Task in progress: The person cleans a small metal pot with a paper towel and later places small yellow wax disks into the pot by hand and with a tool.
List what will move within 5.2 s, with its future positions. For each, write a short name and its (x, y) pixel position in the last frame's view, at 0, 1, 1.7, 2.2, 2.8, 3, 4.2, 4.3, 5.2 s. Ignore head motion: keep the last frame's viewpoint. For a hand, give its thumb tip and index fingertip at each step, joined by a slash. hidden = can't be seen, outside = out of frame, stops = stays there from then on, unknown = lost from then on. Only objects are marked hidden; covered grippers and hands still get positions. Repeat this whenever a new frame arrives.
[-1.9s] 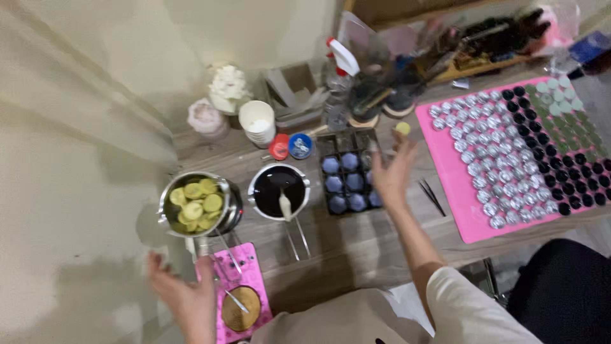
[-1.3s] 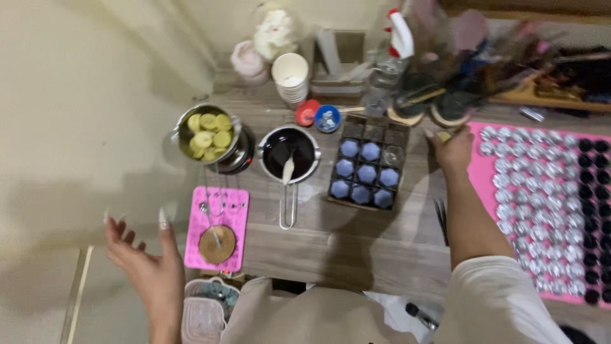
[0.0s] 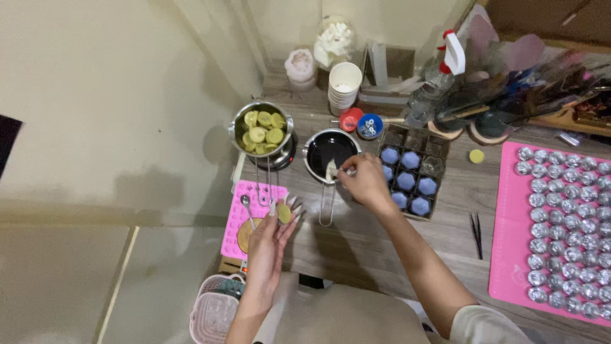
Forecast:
yellow tealight in metal cup: (284, 213) (238, 187) (253, 183) (278, 184) (284, 181) (289, 178) (283, 153) (277, 151) (247, 144)
small gold spoon with white handle: (331, 169) (358, 167) (365, 189) (361, 186) (365, 185) (366, 185) (318, 172) (309, 168) (271, 157)
left hand: (271, 214)/(284, 207) (222, 184)/(242, 177) (240, 177)/(259, 173) (261, 178)/(284, 176) (267, 176)/(288, 174) (274, 176)/(292, 174) (269, 153)/(284, 145) (263, 149)/(276, 141) (241, 138)/(246, 131)
right hand: (338, 174)/(345, 168) (356, 175)/(360, 166) (371, 200)/(375, 183) (367, 196)/(367, 184) (369, 194)/(368, 181) (370, 193)/(371, 182) (317, 181)/(322, 177) (304, 175)/(310, 171) (268, 160)/(272, 167)

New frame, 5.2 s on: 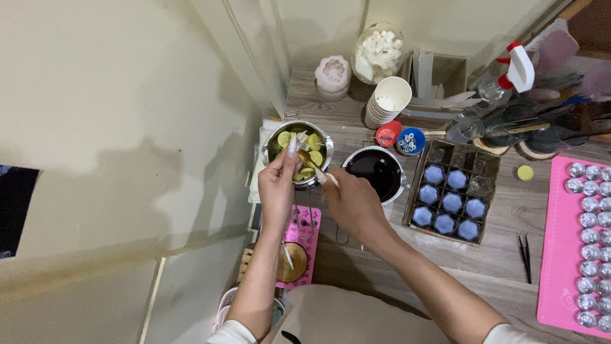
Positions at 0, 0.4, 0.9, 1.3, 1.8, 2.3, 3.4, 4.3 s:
yellow tealight in metal cup: (297, 158) (294, 158) (294, 157) (297, 155) (297, 156) (292, 144) (284, 146) (281, 142)
small gold spoon with white handle: (323, 173) (320, 172) (320, 171) (320, 170) (318, 169) (327, 157) stops
left hand: (292, 152)/(295, 143) (289, 151)/(293, 141) (289, 150)/(293, 141) (291, 148)/(295, 138) (292, 150)/(296, 141) (288, 158)/(292, 131) (283, 155)/(287, 135) (276, 152)/(276, 134)
right hand: (325, 180)/(327, 186) (321, 175)/(324, 185) (322, 174)/(324, 184) (320, 173)/(323, 183) (318, 168)/(322, 180) (324, 159)/(327, 163) (317, 160)/(321, 168) (322, 159)/(330, 159)

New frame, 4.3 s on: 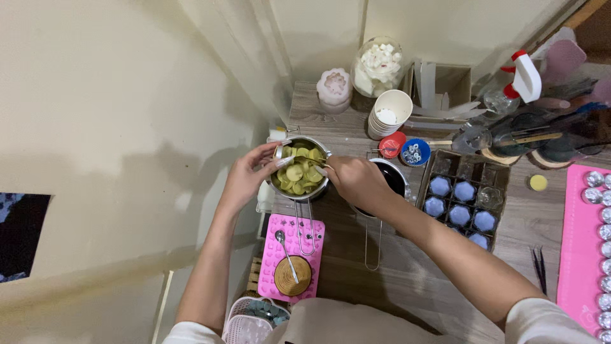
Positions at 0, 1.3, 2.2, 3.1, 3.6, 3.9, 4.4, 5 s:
yellow tealight in metal cup: (284, 153) (284, 157) (288, 159) (297, 157) (296, 153) (297, 153) (296, 152) (290, 151)
small gold spoon with white handle: (325, 165) hidden (341, 168) (329, 169) (334, 175) (334, 172) (333, 172) (346, 171)
left hand: (279, 163)/(279, 145) (279, 159)/(284, 152) (293, 170)/(288, 140) (302, 167)/(297, 147) (302, 162)/(297, 142) (302, 163)/(292, 137) (300, 161)/(295, 139) (298, 160)/(291, 139)
right hand: (323, 170)/(331, 169) (327, 164)/(307, 150) (343, 177)/(348, 171) (329, 177)/(328, 169) (329, 180)/(327, 175) (329, 178)/(328, 178) (327, 178)/(326, 176) (341, 175)/(342, 172)

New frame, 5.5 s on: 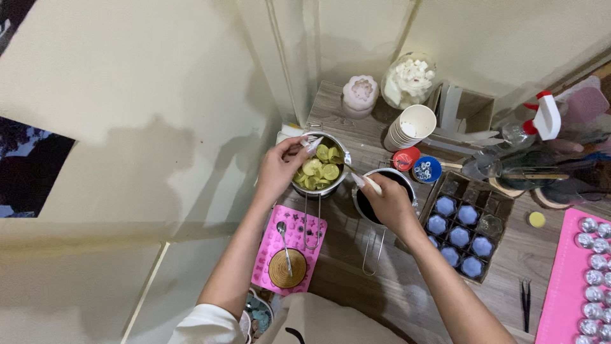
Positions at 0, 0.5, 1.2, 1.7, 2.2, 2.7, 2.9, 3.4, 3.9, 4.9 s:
yellow tealight in metal cup: (307, 143) (300, 142) (311, 147) (311, 145) (311, 141) (315, 144) (339, 161) (490, 233) (538, 254) (603, 293)
small gold spoon with white handle: (366, 180) (371, 180) (406, 199) (428, 211) (450, 220) (493, 244) (481, 235) (484, 242) (483, 250) (544, 264)
left hand: (308, 151)/(305, 139) (293, 137)/(305, 146) (311, 156)/(309, 134) (311, 154)/(309, 136) (311, 149)/(308, 132) (315, 156)/(309, 136) (340, 175)/(334, 149) (483, 248)/(492, 217) (531, 269)/(542, 240) (580, 303)/(610, 265)
right hand: (361, 184)/(362, 181) (370, 186)/(368, 189) (403, 205)/(399, 207) (426, 217)/(421, 218) (447, 224)/(440, 224) (490, 251)/(498, 253) (483, 238)/(496, 241) (479, 258)/(500, 248) (495, 281)/(504, 268) (592, 296)/outside

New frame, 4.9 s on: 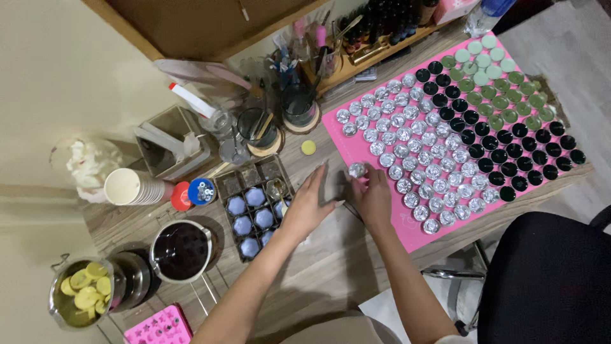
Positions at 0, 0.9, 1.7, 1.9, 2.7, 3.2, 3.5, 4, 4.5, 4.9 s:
yellow tealight in metal cup: (357, 171) hidden (357, 150) (354, 143) (353, 135) stops
yellow tealight in metal cup: (308, 147) (308, 147) (308, 147) (308, 147) (308, 147) (309, 156) (308, 165) (239, 237) (128, 298) (74, 305)
small gold spoon with white handle: (284, 207) (284, 207) (284, 207) (284, 207) (284, 207) (284, 207) (278, 203) (271, 211) (289, 203) (199, 250)
left hand: (336, 205)/(323, 162) (320, 198)/(310, 162) (307, 195)/(297, 163) (309, 196)/(297, 164) (302, 198)/(288, 165) (287, 204)/(272, 173) (277, 211)/(266, 191) (211, 239)/(231, 229) (97, 333)/(70, 317) outside/(27, 320)
right hand: (354, 181)/(365, 163) (343, 178)/(362, 148) (366, 164)/(362, 159) (360, 158)/(358, 151) (342, 158)/(349, 151) (305, 157)/(317, 140) (308, 165)/(317, 151) (274, 211)/(283, 197) (294, 213)/(293, 193) (202, 259)/(200, 245)

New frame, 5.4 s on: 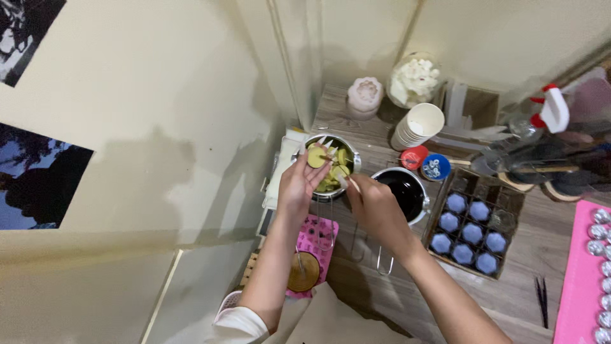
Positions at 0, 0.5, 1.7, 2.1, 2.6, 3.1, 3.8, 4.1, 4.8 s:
small gold spoon with white handle: (347, 180) (336, 178) (335, 182) (334, 181) (349, 176) stops
left hand: (302, 152)/(319, 149) (308, 152)/(320, 145) (313, 153)/(325, 148) (314, 154)/(325, 149) (316, 157)/(321, 147) (317, 157)/(323, 147) (315, 156)/(317, 147) (315, 157)/(318, 144) (311, 154)/(319, 148)
right hand: (346, 183)/(347, 181) (338, 184)/(341, 191) (337, 182)/(336, 195) (335, 181)/(336, 194) (350, 178)/(345, 190) (344, 177)/(347, 183) (343, 175)/(340, 186) stops

